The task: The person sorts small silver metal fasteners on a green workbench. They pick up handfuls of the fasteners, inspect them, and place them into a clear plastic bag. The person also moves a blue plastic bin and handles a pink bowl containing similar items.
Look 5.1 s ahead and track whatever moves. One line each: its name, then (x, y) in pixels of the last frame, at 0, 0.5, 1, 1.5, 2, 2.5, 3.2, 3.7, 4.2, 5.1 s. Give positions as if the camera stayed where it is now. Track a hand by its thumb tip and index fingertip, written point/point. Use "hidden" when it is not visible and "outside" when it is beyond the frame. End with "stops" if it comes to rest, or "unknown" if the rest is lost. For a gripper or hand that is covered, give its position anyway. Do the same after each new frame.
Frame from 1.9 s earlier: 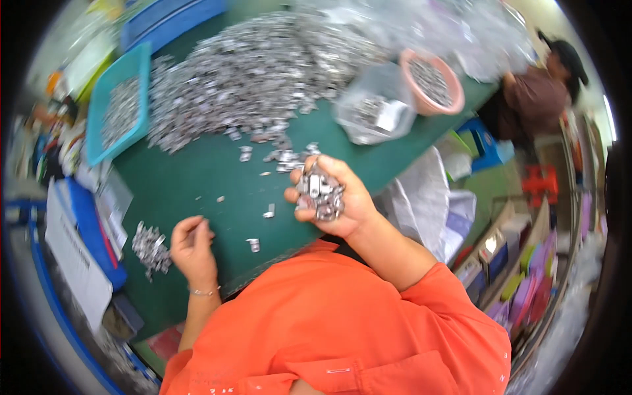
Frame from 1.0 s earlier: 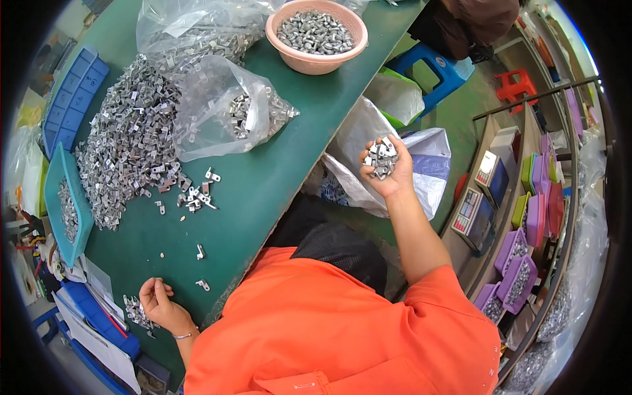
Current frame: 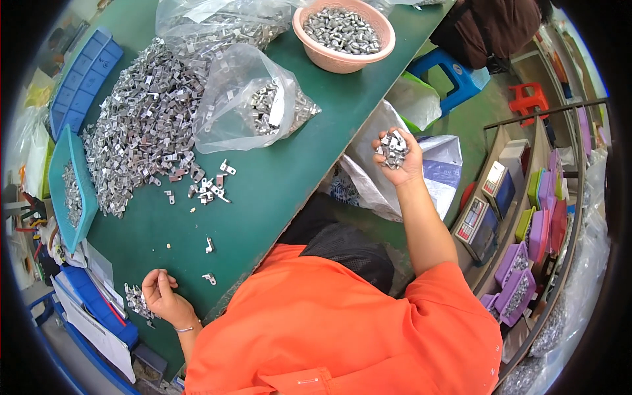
handful of silver metal fasteners: (392, 149) (379, 140) hidden hidden hidden hidden hidden hidden hidden hidden
silver L-shaped fastener: (209, 278) (209, 278) (209, 278) (216, 258) (216, 267) stops
silver L-shaped fastener: (208, 245) (208, 245) (208, 245) (212, 249) (216, 259) stops
silver L-shaped fastener: hidden hidden hidden hidden (229, 202) (219, 233) (216, 246) stops
silver L-shaped fastener: hidden hidden hidden hidden hidden hidden hidden (199, 196) (113, 213) hidden
silver L-shaped fastener: hidden hidden hidden hidden hidden hidden hidden hidden (220, 180) (174, 199)
left hand: (159, 273)/(157, 269) (163, 274)/(160, 271) (199, 274)/(185, 263) (220, 262)/(214, 259) (215, 255)/(209, 248) (222, 252)/(212, 230) (216, 255)/(210, 253) (207, 246)/(200, 240) (108, 225)/(107, 220) (172, 205)/(170, 195)
right hand: (401, 130)/(394, 132) (393, 126)/(389, 122) (399, 121)/(394, 116) (235, 242)/(222, 241) (234, 197)/(240, 200) (227, 230)/(225, 230) (228, 238)/(223, 238) (209, 197)/(198, 190) (228, 177)/(216, 176) (181, 200)/(171, 195)

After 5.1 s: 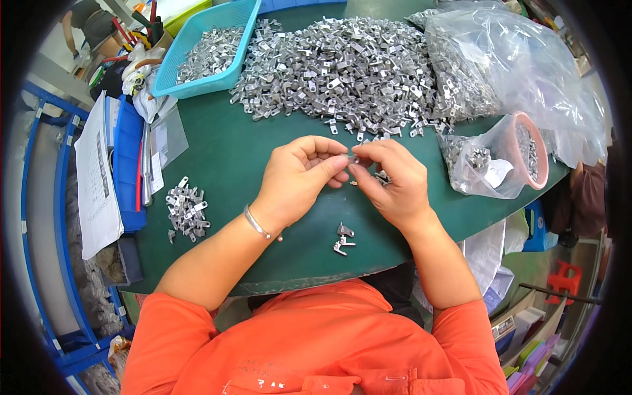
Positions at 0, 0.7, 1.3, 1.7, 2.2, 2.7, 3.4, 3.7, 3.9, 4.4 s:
silver L-shaped fastener: (352, 158) (325, 171) hidden hidden hidden hidden hidden hidden hidden hidden
silver L-shaped fastener: hidden hidden (341, 157) (329, 178) (242, 172) hidden hidden hidden hidden hidden
silver L-shaped fastener: hidden hidden hidden hidden hidden (331, 169) (328, 182) (337, 191) (346, 230) hidden
left hand: (344, 161)/(345, 151) (306, 175)/(307, 167) (294, 181)/(293, 161) (325, 182)/(330, 177) (234, 182)/(234, 178) (300, 192)/(296, 174) (320, 190)/(314, 171) (329, 205)/(332, 197) (326, 230)/(334, 225) (339, 230)/(340, 222)
right hand: (357, 165)/(358, 153) (374, 161)/(374, 153) (354, 163)/(353, 150) (341, 183)/(340, 166) (367, 156)/(362, 148) (342, 172)/(340, 160) (335, 197)/(334, 176) (348, 211)/(346, 201) (368, 235)/(366, 229) (396, 188)/(400, 182)

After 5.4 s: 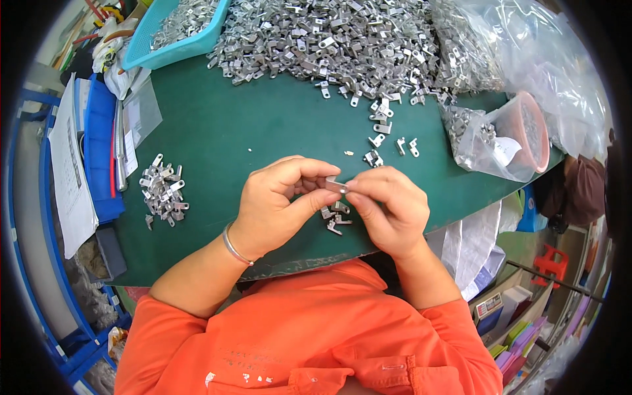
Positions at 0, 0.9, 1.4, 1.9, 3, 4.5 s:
silver L-shaped fastener: hidden (386, 173) (361, 202) (328, 205) hidden hidden
silver L-shaped fastener: hidden (379, 155) (379, 155) (379, 155) (350, 197) (329, 211)
left hand: (335, 197)/(337, 174) (182, 171)/(186, 154) (348, 210)/(352, 187) (324, 203)/(328, 199) (337, 209)/(343, 188) (330, 211)/(339, 197)
right hand: (348, 195)/(354, 181) (386, 179)/(388, 167) (362, 207)/(368, 193) (379, 181)/(379, 170) (353, 203)/(371, 180) (384, 151)/(380, 140)

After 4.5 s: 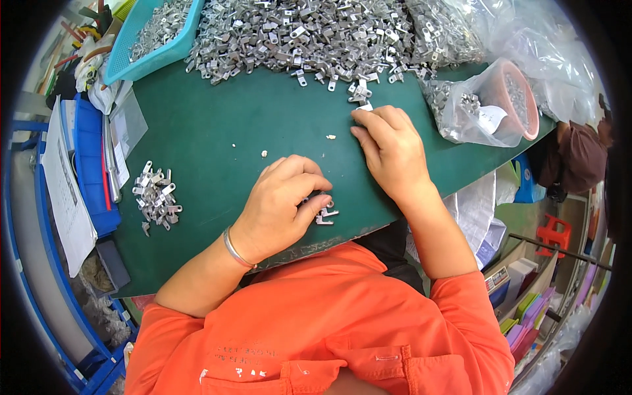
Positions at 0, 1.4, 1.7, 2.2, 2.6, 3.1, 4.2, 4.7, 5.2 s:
silver L-shaped fastener: (365, 108) (353, 170) hidden hidden hidden hidden hidden hidden hidden
silver L-shaped fastener: hidden hidden (364, 110) (347, 161) (337, 168) (300, 180) hidden hidden hidden
silver L-shaped fastener: (382, 123) (382, 123) (382, 123) (382, 123) (382, 123) (382, 123) (348, 176) (324, 191) hidden
silver L-shaped fastener: (395, 125) (395, 125) (395, 125) (395, 125) (395, 125) (395, 125) (395, 125) (395, 125) (338, 183)
left hand: (318, 198)/(325, 182) (332, 176)/(336, 147) (251, 149)/(251, 140) (284, 172)/(287, 164) (164, 182)/(160, 176) (280, 184)/(284, 180) (337, 186)/(339, 163) (311, 194)/(315, 188) (331, 196)/(331, 173)
right hand: (367, 132)/(361, 122) (356, 152)/(355, 146) (367, 115)/(365, 104) (351, 165)/(354, 153) (347, 174)/(354, 155) (383, 154)/(387, 143) (355, 178)/(373, 172) (370, 174)/(371, 167) (351, 180)/(361, 179)

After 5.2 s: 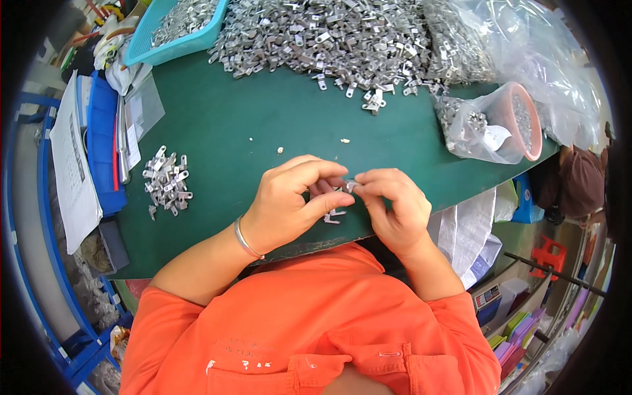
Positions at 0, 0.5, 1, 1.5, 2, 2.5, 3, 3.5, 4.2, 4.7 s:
silver L-shaped fastener: (350, 185) (349, 191) (183, 140) hidden hidden hidden hidden hidden hidden hidden
silver L-shaped fastener: hidden hidden (367, 120) (353, 166) (172, 145) (166, 137) stops
silver L-shaped fastener: hidden hidden hidden (375, 107) (375, 111) (373, 156) (332, 167) hidden hidden hidden
silver L-shaped fastener: hidden hidden hidden hidden hidden hidden (380, 95) (353, 157) (328, 163) hidden
silver L-shaped fastener: hidden hidden hidden hidden hidden hidden hidden hidden (365, 117) (355, 170)
left hand: (341, 197)/(343, 175) (337, 198)/(343, 183) (179, 152)/(175, 144) (303, 163)/(307, 152) (171, 156)/(169, 153) (293, 176)/(291, 158) (320, 176)/(324, 172) (327, 183)/(324, 173) (324, 174)/(318, 155) (329, 197)/(323, 173)
right hand: (361, 184)/(371, 183) (356, 199)/(375, 192) (374, 125)/(379, 115) (353, 177)/(368, 162) (378, 112)/(384, 105) (375, 155)/(369, 143) (383, 101)/(390, 101) (367, 158)/(367, 154) (367, 127)/(371, 120) (364, 174)/(377, 168)

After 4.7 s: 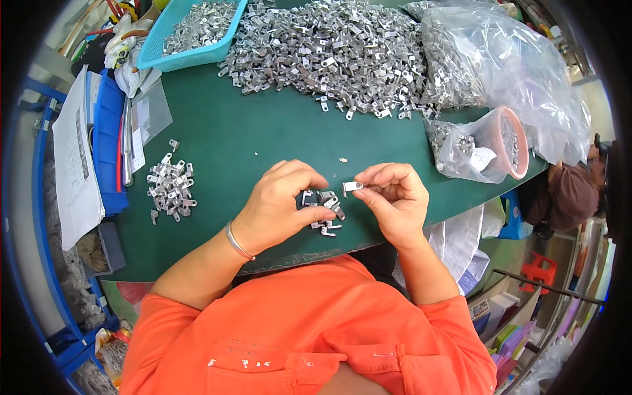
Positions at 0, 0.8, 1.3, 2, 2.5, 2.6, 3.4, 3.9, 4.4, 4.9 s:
silver L-shaped fastener: (353, 187) (170, 176) hidden hidden hidden hidden hidden hidden hidden hidden
silver L-shaped fastener: hidden (376, 121) (337, 186) (328, 177) hidden hidden hidden hidden hidden hidden
silver L-shaped fastener: hidden hidden hidden hidden hidden (371, 122) (341, 190) (152, 143) hidden hidden
silver L-shaped fastener: hidden hidden hidden hidden hidden hidden hidden (364, 127) (348, 168) (330, 179)
left hand: (327, 211)/(323, 189) (168, 179)/(163, 175) (327, 190)/(330, 183) (316, 182)/(326, 168) (323, 213)/(321, 205) (328, 215)/(324, 206) (327, 196)/(333, 188) (149, 151)/(149, 147) (253, 171)/(252, 159) (317, 185)/(318, 178)
right hand: (361, 191)/(373, 186) (382, 126)/(388, 118) (346, 194)/(348, 183) (378, 125)/(378, 120) (379, 126)/(380, 119) (374, 131)/(375, 122) (348, 191)/(343, 184) (370, 131)/(373, 123) (357, 165)/(350, 153) (358, 122)/(365, 120)

